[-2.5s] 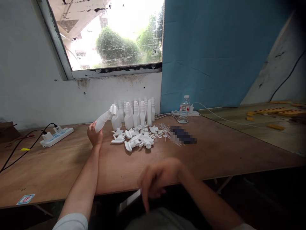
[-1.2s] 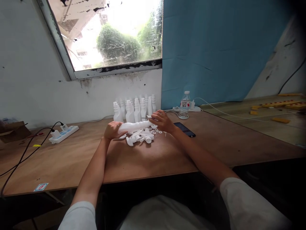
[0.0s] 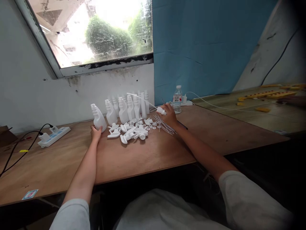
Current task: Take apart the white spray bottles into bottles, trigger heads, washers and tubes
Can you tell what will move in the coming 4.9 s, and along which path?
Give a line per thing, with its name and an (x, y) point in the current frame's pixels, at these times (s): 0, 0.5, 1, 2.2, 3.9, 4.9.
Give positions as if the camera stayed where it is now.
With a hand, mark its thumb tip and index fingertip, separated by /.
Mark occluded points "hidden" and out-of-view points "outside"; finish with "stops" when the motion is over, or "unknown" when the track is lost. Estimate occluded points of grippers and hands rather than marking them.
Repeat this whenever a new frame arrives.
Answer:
white trigger spray head: (161, 111) (151, 119) (140, 128) (139, 130) (142, 139) (150, 145)
thin white dip tube: (142, 99) (132, 102) (116, 113) (139, 154) hidden (168, 127)
left hand: (99, 125)/(96, 125) (123, 119)/(122, 120) (141, 132)/(139, 125) (142, 135)/(141, 134) (145, 132)/(145, 132) (153, 150)/(153, 142)
right hand: (157, 112)/(159, 109) (146, 118)/(149, 122) (138, 129)/(139, 130) (140, 132)/(140, 135) unknown

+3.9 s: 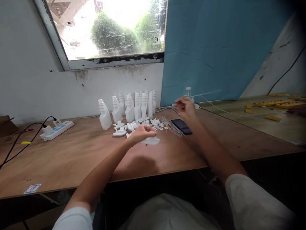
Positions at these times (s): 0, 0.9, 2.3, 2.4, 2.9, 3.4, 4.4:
white trigger spray head: (152, 140) (160, 147) (160, 146) (160, 146) (158, 141) (143, 128) (142, 128)
slim metal picking tool: hidden hidden hidden hidden (159, 113) (166, 115) (157, 133)
left hand: (156, 133)/(155, 133) (163, 152)/(162, 144) (164, 151)/(163, 144) (164, 151)/(163, 144) (163, 147)/(161, 141) (147, 130)/(145, 125) (146, 129)/(142, 125)

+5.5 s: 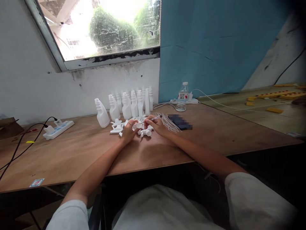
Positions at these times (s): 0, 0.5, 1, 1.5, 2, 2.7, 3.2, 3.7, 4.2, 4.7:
white trigger spray head: (138, 126) (140, 128) (139, 126) (140, 126) (129, 123) (118, 122) (118, 123) (122, 123) hidden hidden
slim metal picking tool: (153, 119) (153, 116) (153, 116) (152, 117) (163, 110) (169, 112) hidden hidden hidden hidden
left hand: (140, 127)/(138, 123) (143, 130)/(141, 125) (143, 129)/(140, 124) (143, 130)/(140, 124) (132, 124)/(131, 119) (120, 123)/(120, 120) (120, 122)/(120, 120) (125, 122)/(126, 119) (154, 137)/(156, 129) (146, 134)/(145, 132)
right hand: (146, 120)/(146, 123) (148, 119)/(147, 123) (149, 118)/(148, 121) (147, 120)/(146, 123) (160, 106)/(160, 113) (164, 110)/(162, 113) (157, 125)/(153, 127) (160, 126)/(153, 127) (156, 127)/(154, 128) (157, 121)/(154, 121)

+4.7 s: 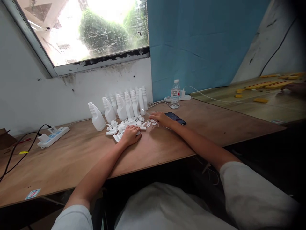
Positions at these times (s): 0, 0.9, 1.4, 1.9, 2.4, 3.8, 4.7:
right hand: (152, 120)/(149, 120) (153, 116)/(151, 117) (149, 121)/(147, 120) (153, 118)/(153, 118) (151, 119)/(152, 119) (156, 112)/(157, 111) (156, 112)/(157, 111)

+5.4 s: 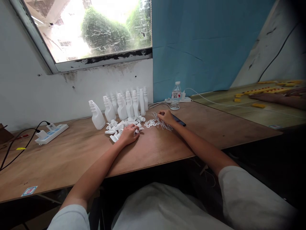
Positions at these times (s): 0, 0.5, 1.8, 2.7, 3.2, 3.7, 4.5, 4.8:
right hand: (155, 114)/(156, 114) (155, 115)/(156, 115) (155, 114)/(157, 118) (158, 112)/(159, 111) stops

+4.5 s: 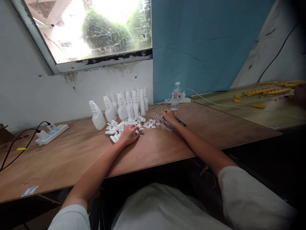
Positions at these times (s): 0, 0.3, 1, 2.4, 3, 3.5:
slim metal picking tool: (165, 112) (165, 112) (162, 112) (164, 111) (162, 112) (152, 137)

